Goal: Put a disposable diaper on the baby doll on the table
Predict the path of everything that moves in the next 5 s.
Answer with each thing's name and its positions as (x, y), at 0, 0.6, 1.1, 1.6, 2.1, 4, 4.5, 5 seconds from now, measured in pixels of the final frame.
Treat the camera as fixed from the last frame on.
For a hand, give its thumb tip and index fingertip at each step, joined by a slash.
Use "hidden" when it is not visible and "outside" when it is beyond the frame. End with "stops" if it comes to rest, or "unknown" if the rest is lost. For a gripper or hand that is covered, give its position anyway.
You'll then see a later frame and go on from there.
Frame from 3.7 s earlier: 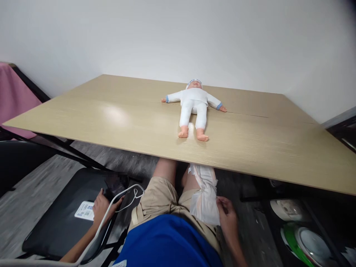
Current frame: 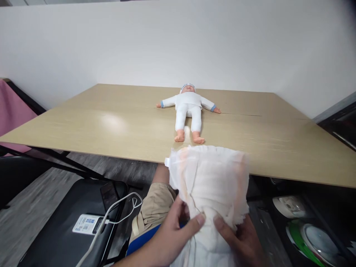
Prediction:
white disposable diaper: (207, 208) (188, 182) (186, 176) (185, 162) (187, 163) hidden hidden (186, 124)
baby doll in white outfit: (189, 108) (189, 108) (189, 108) (189, 108) (189, 108) (190, 95) (184, 97) (187, 105)
left hand: (204, 218)/(200, 190) (182, 173)/(181, 169) (183, 178)/(182, 170) (167, 137)/(169, 134) (172, 134)/(194, 129) (194, 85)/(196, 76) (195, 98)/(197, 90) (182, 124)/(188, 117)
right hand: (216, 219)/(220, 198) (200, 180)/(207, 177) (181, 162)/(179, 148) stops

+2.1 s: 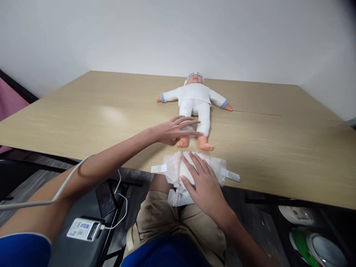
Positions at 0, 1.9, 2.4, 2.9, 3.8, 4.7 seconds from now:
white disposable diaper: (191, 177) hidden hidden (192, 128) stops
baby doll in white outfit: (195, 102) (197, 87) (189, 89) (194, 101) (193, 103) (192, 96)
left hand: (174, 139)/(201, 135) (209, 78)/(212, 64) (208, 98)/(212, 86) (187, 131)/(195, 122) (164, 134)/(181, 134) (179, 138)/(183, 127)

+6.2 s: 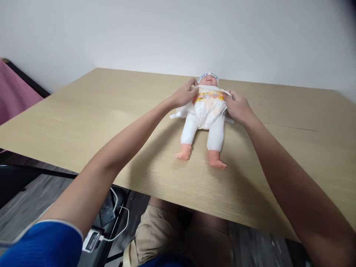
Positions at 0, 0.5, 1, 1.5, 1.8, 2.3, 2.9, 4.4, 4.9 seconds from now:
white disposable diaper: (209, 109) (205, 115) (206, 124) (209, 129) (206, 129) (204, 128) (203, 125) (204, 129) (206, 132)
left hand: (197, 89)/(197, 89) (197, 99)/(194, 101) (199, 103)/(195, 104) (223, 111)/(222, 108) (227, 129)/(224, 116) (223, 128)/(223, 109) (182, 119)/(178, 115) (204, 120)/(200, 122) (197, 148)/(197, 144)
right hand: (223, 95)/(219, 99) (214, 101)/(212, 105) (220, 111)/(222, 108) (230, 130)/(236, 133) (230, 130)/(237, 137) (216, 109)/(221, 116) (215, 115)/(210, 108) (211, 110)/(211, 104) (210, 149)/(211, 147)

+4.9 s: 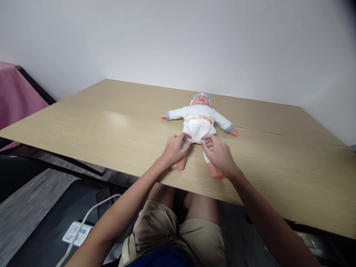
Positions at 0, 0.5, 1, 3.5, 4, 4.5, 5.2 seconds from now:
left hand: (192, 143)/(192, 140) (196, 140)/(192, 140) (195, 139)/(193, 140) (194, 134)/(191, 139) unknown
right hand: (202, 143)/(203, 142) (199, 143)/(201, 142) (197, 142)/(200, 141) (200, 138)/(202, 141) (202, 137)/(204, 141) (204, 136)/(206, 140) (220, 133)/(220, 131)

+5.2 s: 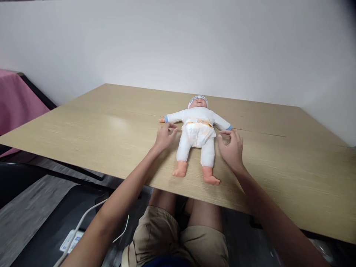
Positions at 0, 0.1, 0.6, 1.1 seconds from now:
white disposable diaper: (198, 133) (198, 133) (198, 135) (238, 181)
baby doll in white outfit: (197, 129) (198, 128) (198, 129) (230, 168)
left hand: (176, 129)/(176, 128) (175, 127)/(171, 120) (181, 120)/(178, 114) (191, 156)/(181, 150)
right hand: (220, 136)/(220, 133) (218, 131)/(224, 123) (215, 125)/(219, 122) (234, 146)/(232, 141)

